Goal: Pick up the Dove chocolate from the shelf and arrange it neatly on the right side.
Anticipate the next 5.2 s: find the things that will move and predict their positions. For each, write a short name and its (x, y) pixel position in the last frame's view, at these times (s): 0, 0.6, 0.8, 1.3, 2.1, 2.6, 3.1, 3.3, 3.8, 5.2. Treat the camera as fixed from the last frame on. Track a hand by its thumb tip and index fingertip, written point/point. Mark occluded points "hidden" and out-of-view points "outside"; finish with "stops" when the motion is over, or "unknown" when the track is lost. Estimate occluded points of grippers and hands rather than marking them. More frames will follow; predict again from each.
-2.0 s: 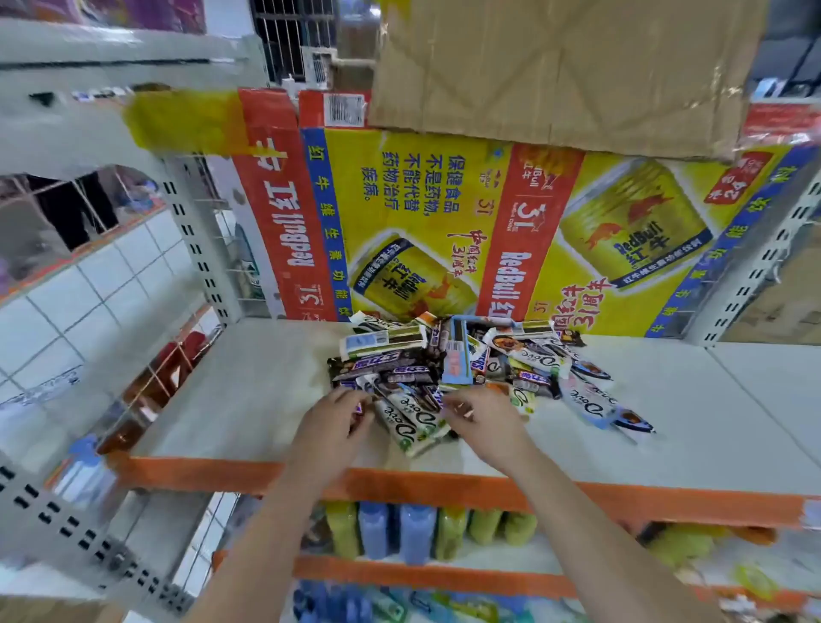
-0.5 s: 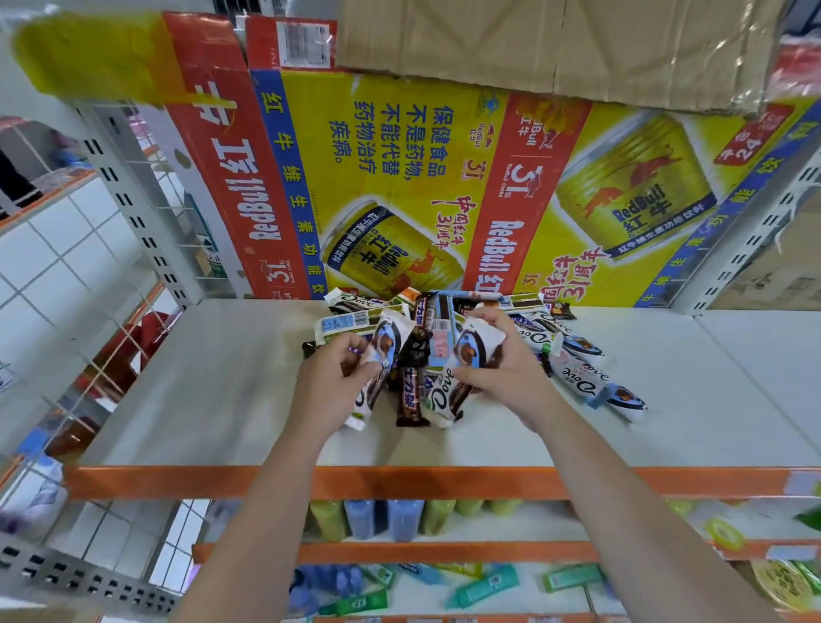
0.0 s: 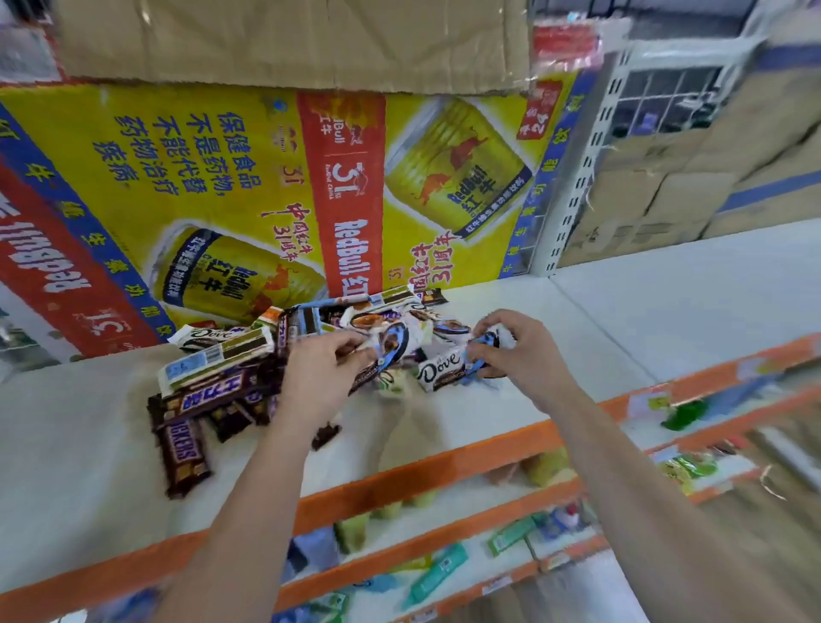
white and blue Dove chocolate bar: (455, 364) (758, 321) (804, 305) outside (799, 224) (794, 217) (794, 217) (793, 217) (795, 215) hidden
white and blue Dove chocolate bar: (378, 353) (656, 311) (701, 298) (756, 249) (790, 246) (793, 251) (783, 251) (791, 241) (790, 232) (777, 224)
left hand: (375, 347)/(371, 342) (664, 303)/(655, 298) (711, 291)/(704, 289) (758, 246)/(758, 246) (796, 243)/(797, 239) (795, 248)/(801, 240) (793, 256)/(786, 243) (797, 244)/(795, 233) (796, 235)/(786, 222) (778, 246)/(757, 249)
right hand: (469, 349)/(475, 340) (747, 328)/(756, 320) (789, 314)/(809, 308) outside (805, 227)/(796, 223) (800, 223)/(807, 211) (802, 218)/(807, 213) (818, 221)/(813, 215) outside (807, 239)/(794, 233)

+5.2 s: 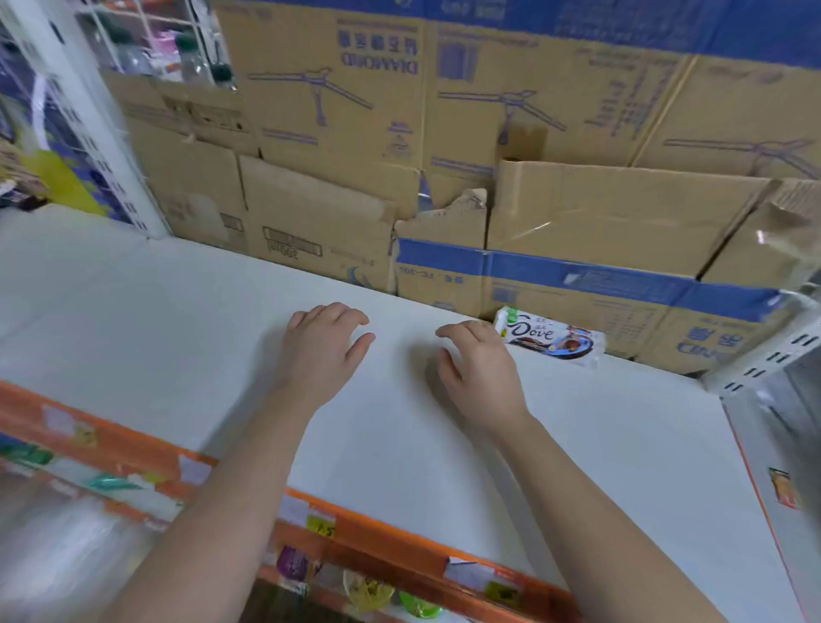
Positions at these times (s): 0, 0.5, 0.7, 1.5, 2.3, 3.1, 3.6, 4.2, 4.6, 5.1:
white and blue Dove chocolate bar: hidden outside outside outside outside outside outside (127, 374) (325, 406) (485, 386)
white and blue Dove chocolate bar: hidden outside outside outside outside outside outside (52, 354) (243, 382) (400, 375)
left hand: (366, 332)/(360, 326) (23, 342)/(47, 332) outside outside outside outside outside (100, 332)/(105, 338) (275, 357)/(278, 363) (412, 362)/(410, 360)
right hand: (450, 355)/(441, 335) (139, 337)/(132, 318) (33, 323)/(34, 307) outside outside outside outside (170, 397)/(183, 390) (366, 433)/(379, 424) (519, 407)/(521, 397)

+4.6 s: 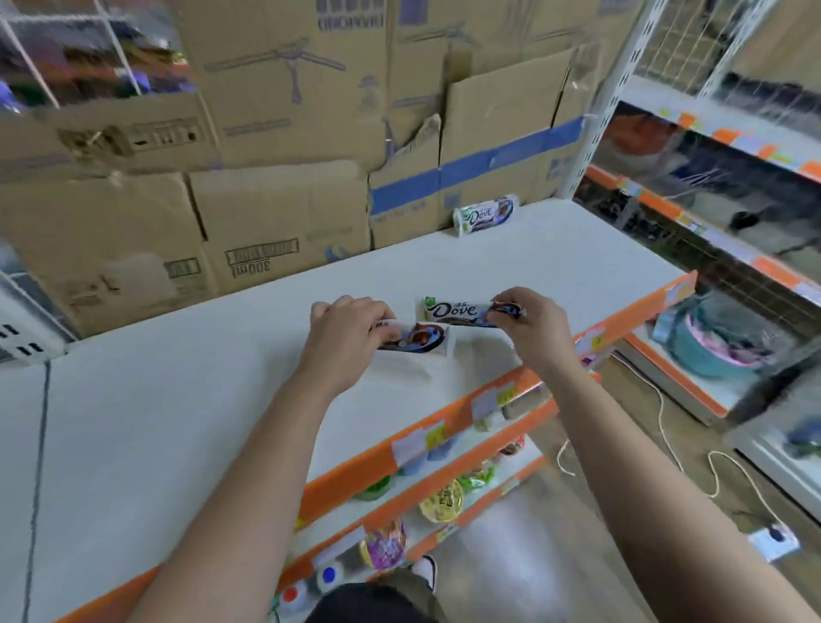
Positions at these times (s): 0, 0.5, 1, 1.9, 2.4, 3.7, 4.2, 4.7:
white and blue Dove chocolate bar: (468, 312) (519, 244) (524, 210) (511, 206) (517, 198) (517, 198) hidden hidden
white and blue Dove chocolate bar: (410, 338) (467, 279) (490, 264) (484, 261) (498, 233) (494, 224) stops
left hand: (395, 318)/(393, 325) (459, 267)/(454, 268) (484, 252)/(478, 257) (482, 264)/(480, 246) (500, 230)/(494, 217) (481, 228)/(474, 220) (369, 325)/(358, 321) outside
right hand: (494, 314)/(493, 305) (529, 250)/(527, 244) (527, 218)/(520, 210) (505, 212)/(511, 200) (545, 228)/(540, 231) (543, 226)/(533, 220) (425, 283)/(409, 278) (112, 491)/(93, 479)

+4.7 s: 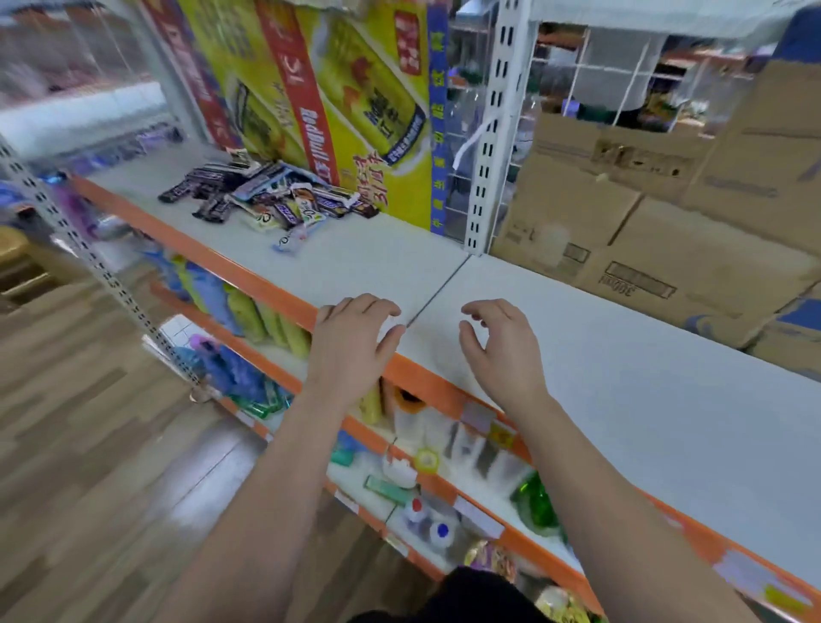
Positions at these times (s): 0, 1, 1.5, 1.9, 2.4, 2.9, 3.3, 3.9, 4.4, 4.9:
white and orange Dove chocolate bar: (305, 206) (305, 206) (310, 198) (328, 186) (351, 217) (349, 218) (354, 222) (425, 281) (622, 402) outside
white and orange Dove chocolate bar: hidden (339, 196) (339, 196) (339, 196) (343, 198) (342, 200) (325, 169) (400, 250) (552, 344) (730, 387)
left hand: (397, 326)/(394, 316) (251, 209)/(256, 204) (259, 194)/(263, 193) (286, 189)/(296, 188) (323, 194)/(334, 180) (325, 182)/(333, 189) (309, 148)/(306, 165) (385, 248)/(394, 235) (541, 345)/(552, 331) (729, 388)/(737, 377)
right hand: (467, 323)/(464, 312) (307, 208)/(315, 208) (312, 214)/(319, 205) (329, 179)/(342, 181) (354, 193)/(364, 208) (345, 210)/(356, 202) (347, 214)/(367, 207) (421, 287)/(437, 282) (605, 423)/(608, 409) outside

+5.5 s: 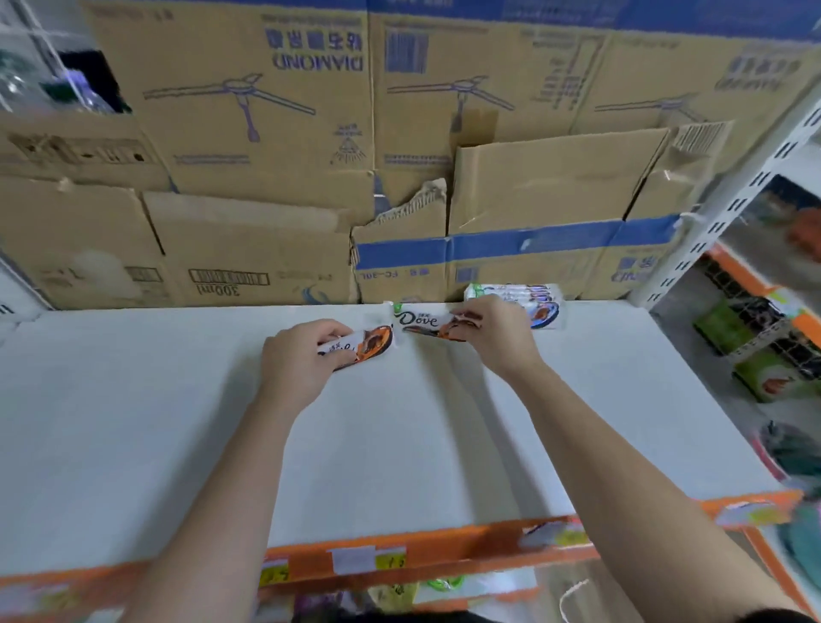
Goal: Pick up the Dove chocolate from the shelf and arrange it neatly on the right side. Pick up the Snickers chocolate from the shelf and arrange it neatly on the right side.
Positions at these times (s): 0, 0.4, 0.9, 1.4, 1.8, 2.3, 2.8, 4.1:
white and orange Dove chocolate bar: (434, 321) (411, 310) (407, 300) (406, 300) (426, 291) (426, 291) hidden hidden
white and orange Dove chocolate bar: (355, 346) (352, 350) (354, 352) (359, 350) (413, 310) (419, 304) (418, 304) hidden
left hand: (354, 353)/(351, 338) (346, 363)/(346, 350) (344, 359)/(348, 345) (343, 354)/(344, 343) (394, 312)/(394, 297) (403, 307)/(396, 294) (390, 307)/(384, 296) outside
right hand: (450, 330)/(452, 319) (448, 306)/(439, 306) (447, 287)/(433, 289) (451, 295)/(443, 289) (476, 352)/(463, 347) (476, 354)/(466, 351) (471, 353)/(462, 351) outside

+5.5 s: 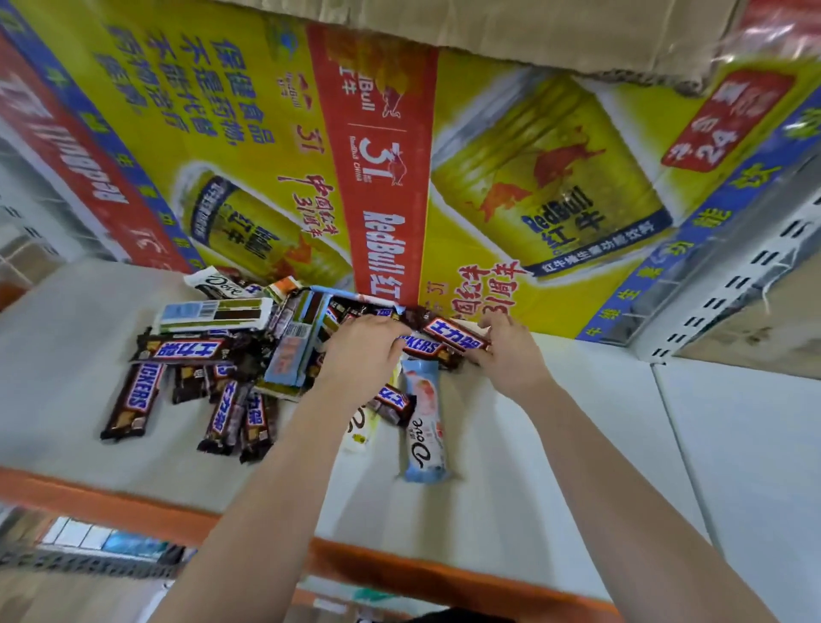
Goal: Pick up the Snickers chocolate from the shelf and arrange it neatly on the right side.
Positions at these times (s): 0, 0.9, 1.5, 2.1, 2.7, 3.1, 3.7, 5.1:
brown Snickers bar: (449, 334) (563, 392) (742, 430) outside outside outside outside outside
brown Snickers bar: (421, 347) (485, 367) (635, 408) outside outside outside outside outside
left hand: (401, 334)/(408, 326) (479, 380)/(463, 363) (620, 418)/(616, 393) (786, 463)/(787, 443) (813, 455)/outside outside outside outside
right hand: (469, 350)/(481, 326) (578, 407)/(581, 405) (744, 444)/(743, 436) outside outside outside outside outside

